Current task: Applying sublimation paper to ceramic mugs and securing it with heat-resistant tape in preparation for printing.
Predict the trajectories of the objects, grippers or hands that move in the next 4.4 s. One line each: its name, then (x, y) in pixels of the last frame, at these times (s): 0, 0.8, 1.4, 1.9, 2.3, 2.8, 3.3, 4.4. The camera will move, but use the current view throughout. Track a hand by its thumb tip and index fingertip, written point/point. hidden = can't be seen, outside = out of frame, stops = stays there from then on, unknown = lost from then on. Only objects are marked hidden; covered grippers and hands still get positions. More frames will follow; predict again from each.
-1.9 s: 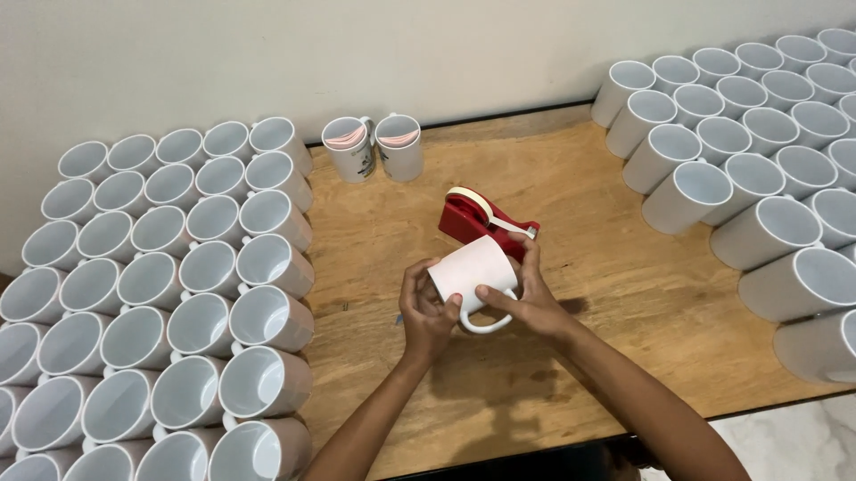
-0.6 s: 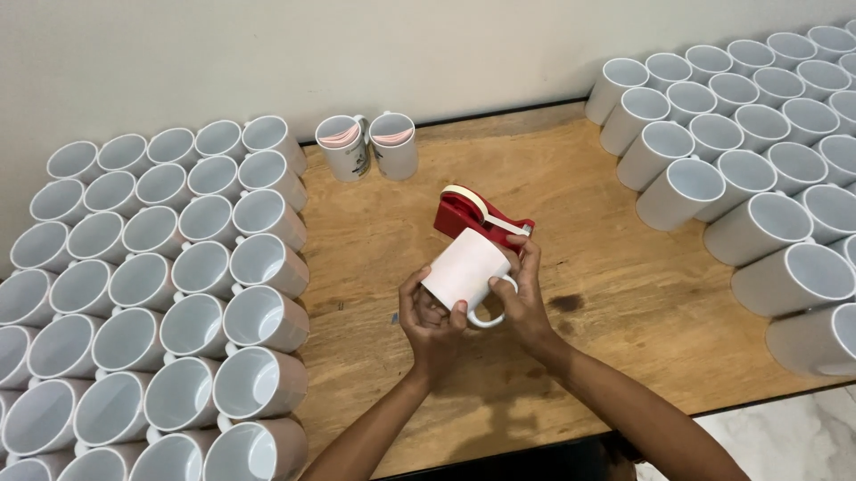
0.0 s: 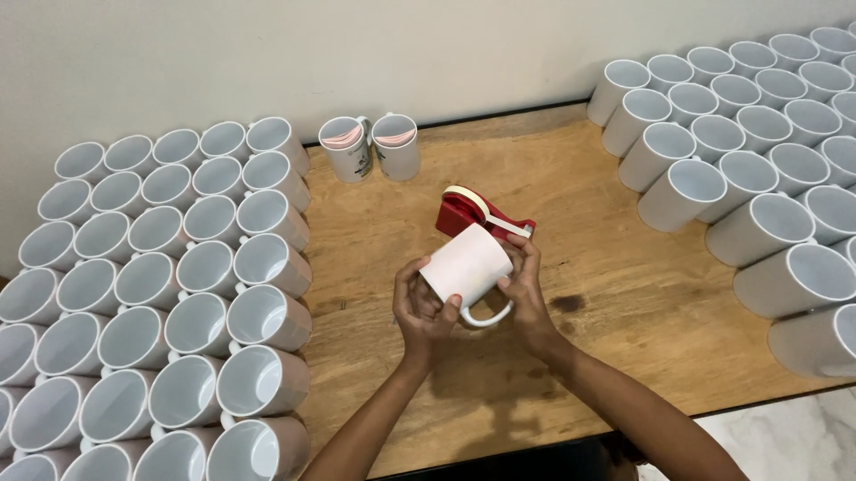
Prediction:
white mug with pale pink paper: (467, 267) (463, 286) (447, 298) (451, 305) (451, 306) (450, 311) (450, 331) (449, 331)
small piece of tape: hidden hidden hidden hidden (530, 240) (530, 242) (461, 313) (461, 309)
left hand: (457, 297)/(425, 264) (438, 267)/(432, 244) (428, 262)/(431, 256) (440, 272)/(444, 262) (440, 274)/(444, 264) (446, 277)/(452, 269) (455, 291)/(464, 285) (454, 292)/(463, 285)
right hand: (503, 276)/(514, 237) (487, 256)/(475, 267) (491, 257)/(494, 254) (517, 222)/(513, 226) (538, 240)/(538, 212) (536, 245)/(541, 225) (463, 316)/(473, 301) (457, 316)/(482, 294)

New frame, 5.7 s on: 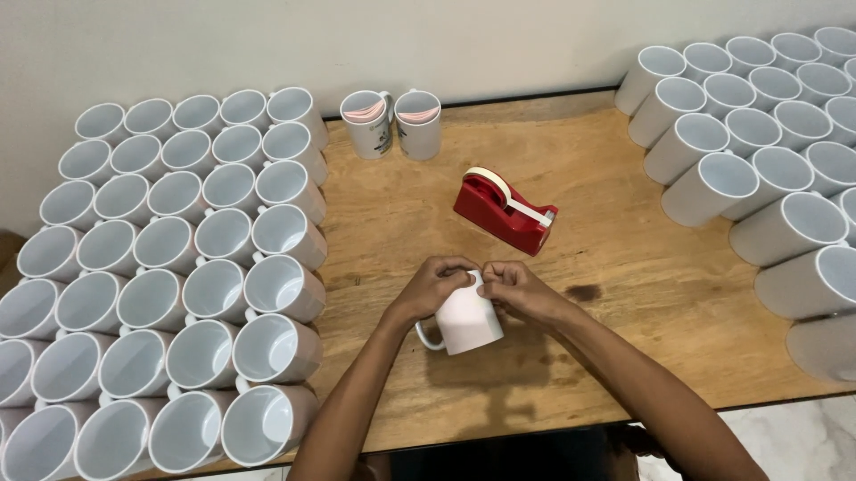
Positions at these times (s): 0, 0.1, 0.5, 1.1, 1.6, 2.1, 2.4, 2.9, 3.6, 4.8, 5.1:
white mug with pale pink paper: (468, 315) (468, 316) (467, 316) (467, 311) (477, 272) (466, 249) (412, 216) (392, 209) stops
printed mug holding pink papers: (366, 124) (366, 124) (366, 124) (366, 124) (366, 124) (366, 124) (366, 124) (366, 124) (372, 117) (536, 127) (558, 133)
printed mug holding pink papers: (417, 124) (417, 124) (417, 124) (417, 124) (417, 124) (417, 124) (417, 124) (417, 124) (415, 121) (580, 129) (610, 137)
left hand: (474, 275)/(484, 267) (475, 274)/(483, 266) (475, 274)/(483, 268) (473, 271)/(480, 262) (428, 225)/(441, 229) (375, 226)/(392, 217) (363, 231)/(354, 224) (367, 229)/(358, 209) (383, 158)/(374, 81) (543, 141)/(551, 91) (567, 146)/(571, 103)
right hand: (473, 293)/(495, 287) (474, 300)/(497, 284) (474, 293)/(497, 286) (478, 276)/(491, 279) (494, 249)/(467, 259) (449, 284)/(464, 237) (381, 251)/(425, 202) (365, 244)/(405, 191) (412, 146)/(414, 86) (570, 141)/(583, 89) (602, 151)/(618, 98)

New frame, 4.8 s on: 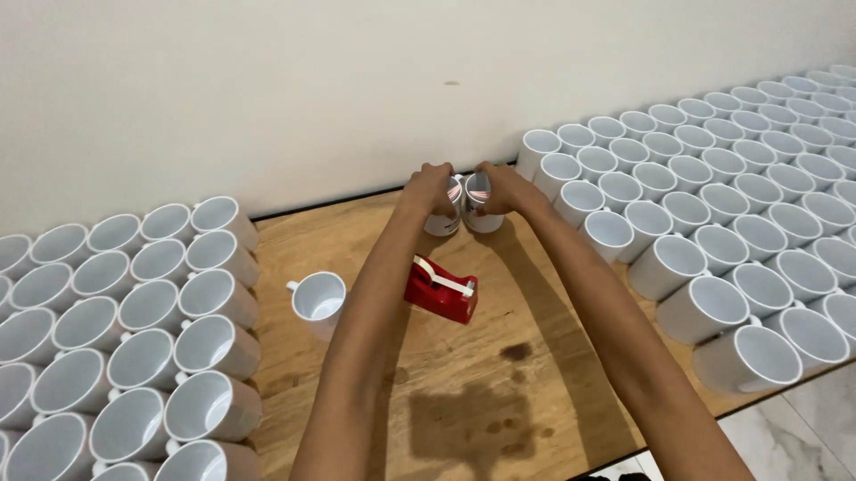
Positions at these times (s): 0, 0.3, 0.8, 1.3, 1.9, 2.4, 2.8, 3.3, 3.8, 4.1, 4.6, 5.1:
white mug with pale pink paper: (320, 303) (320, 303) (320, 303) (320, 303) (320, 303) (320, 303) (320, 303) (328, 307) (316, 280) (280, 242) (262, 220) (252, 218)
printed mug holding pink papers: (445, 204) (466, 206) (461, 206) stops
printed mug holding pink papers: (483, 202) (510, 204) stops
red tape dispenser: (440, 290) (440, 290) (440, 290) (440, 288) (485, 275) (516, 274) stops
left hand: (451, 217)/(450, 175) (474, 218)/(471, 181) (478, 221)/(459, 173) (407, 295)/(431, 255) (459, 262)/(484, 245) (486, 264)/(516, 239) (443, 268)/(462, 215) (333, 343)/(304, 276) (312, 324)/(297, 261) (263, 260)/(240, 211) (232, 238)/(215, 222) (230, 245)/(214, 223)
right hand: (473, 215)/(476, 170) (503, 219)/(507, 174) (499, 223)/(508, 172) (462, 328)/(458, 273) (510, 312)/(515, 273) (542, 314)/(550, 268) (489, 283)/(498, 238) (336, 353)/(333, 278) (307, 331)/(307, 264) (259, 280)/(269, 220) (252, 249)/(261, 198) (241, 248)/(252, 197)

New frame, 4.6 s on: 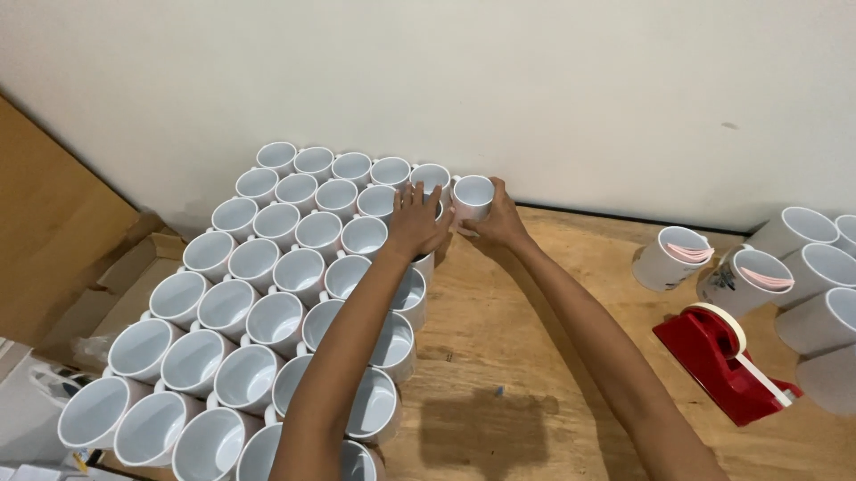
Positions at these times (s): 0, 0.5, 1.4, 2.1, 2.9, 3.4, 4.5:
right hand: (460, 224)/(485, 182) (455, 220)/(482, 178) (456, 229)/(485, 191) (457, 232)/(483, 193) (464, 218)/(483, 191) (467, 214)/(484, 189) (487, 236)/(506, 210)

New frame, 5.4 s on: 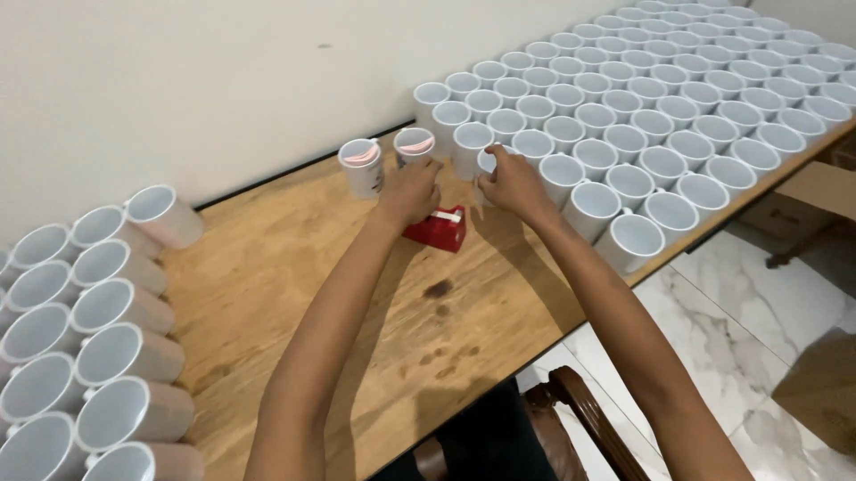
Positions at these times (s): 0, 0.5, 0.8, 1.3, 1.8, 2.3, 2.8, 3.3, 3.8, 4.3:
white ceramic mug: (492, 174) (498, 171) (497, 171) (433, 159) (335, 287) (336, 297) stops
left hand: (435, 188)/(441, 168) (485, 186)/(489, 171) (478, 182)/(483, 172) (421, 195)/(420, 182) (310, 271)/(293, 263) (312, 285)/(295, 285) (311, 286)/(295, 285) (298, 287)/(295, 283) (299, 287)/(297, 282) (302, 288)/(316, 294)
right hand: (481, 180)/(487, 153) (511, 193)/(511, 165) (504, 188)/(507, 172) (431, 188)/(451, 137) (330, 330)/(317, 266) (414, 165)/(404, 155) (404, 159)/(402, 145) (410, 139)/(407, 136) (358, 157)/(352, 151) (352, 135)/(349, 132)

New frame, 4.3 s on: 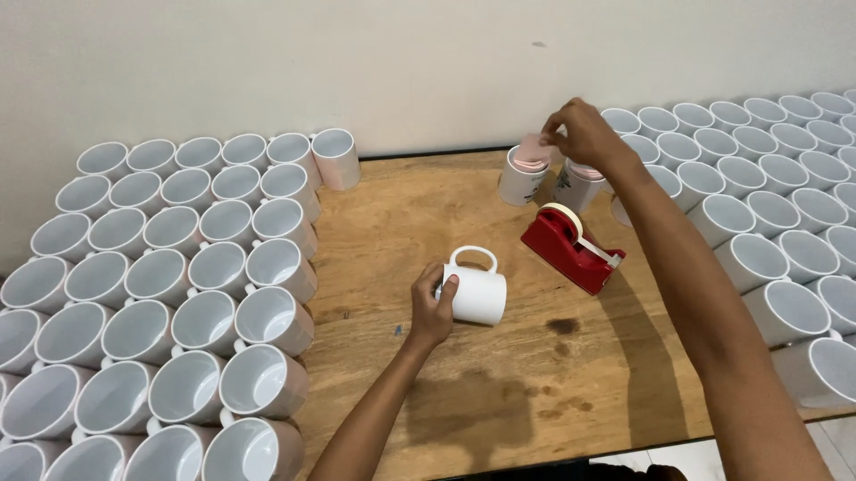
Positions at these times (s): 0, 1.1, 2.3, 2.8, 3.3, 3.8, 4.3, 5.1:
white ceramic mug: (473, 294) (471, 291) (478, 295) (479, 290) (483, 288) (479, 291) (479, 291) (502, 280)
pink sublimation paper sheet: (534, 151) (462, 294) (478, 302) (479, 294) (483, 282) (480, 283) (479, 282) (502, 269)
left hand: (454, 275)/(458, 283) (455, 280)/(467, 268) (451, 304)/(467, 269) (443, 283)/(452, 276) (465, 299)/(459, 255) (463, 297)/(455, 262) (462, 297)/(454, 265) (483, 283)/(473, 253)
right hand: (546, 142)/(545, 138) (465, 308)/(458, 299) (496, 340)/(502, 299) (500, 320)/(504, 274) (502, 304)/(505, 260) (501, 300)/(497, 262) (501, 295)/(497, 261) (577, 279)/(588, 252)

